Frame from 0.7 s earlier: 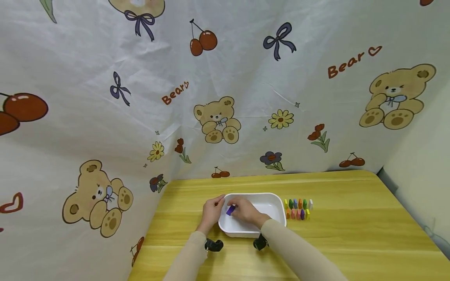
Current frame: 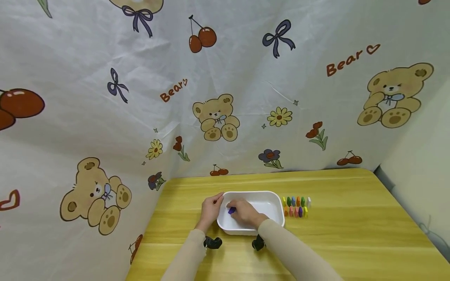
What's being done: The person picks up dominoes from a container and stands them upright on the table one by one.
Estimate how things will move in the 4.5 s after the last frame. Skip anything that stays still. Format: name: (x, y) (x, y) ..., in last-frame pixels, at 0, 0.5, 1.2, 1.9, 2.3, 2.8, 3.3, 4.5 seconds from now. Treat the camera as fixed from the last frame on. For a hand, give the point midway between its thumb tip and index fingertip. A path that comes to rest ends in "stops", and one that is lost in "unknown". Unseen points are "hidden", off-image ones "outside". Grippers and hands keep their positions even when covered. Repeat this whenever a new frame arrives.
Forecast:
purple domino: (231, 210) (237, 212) (243, 208) (257, 202) (278, 203) (292, 203) (311, 204) (312, 211)
right hand: (232, 212) (238, 215) (244, 212) (259, 206) (279, 206) (295, 205) (313, 204) (315, 211)

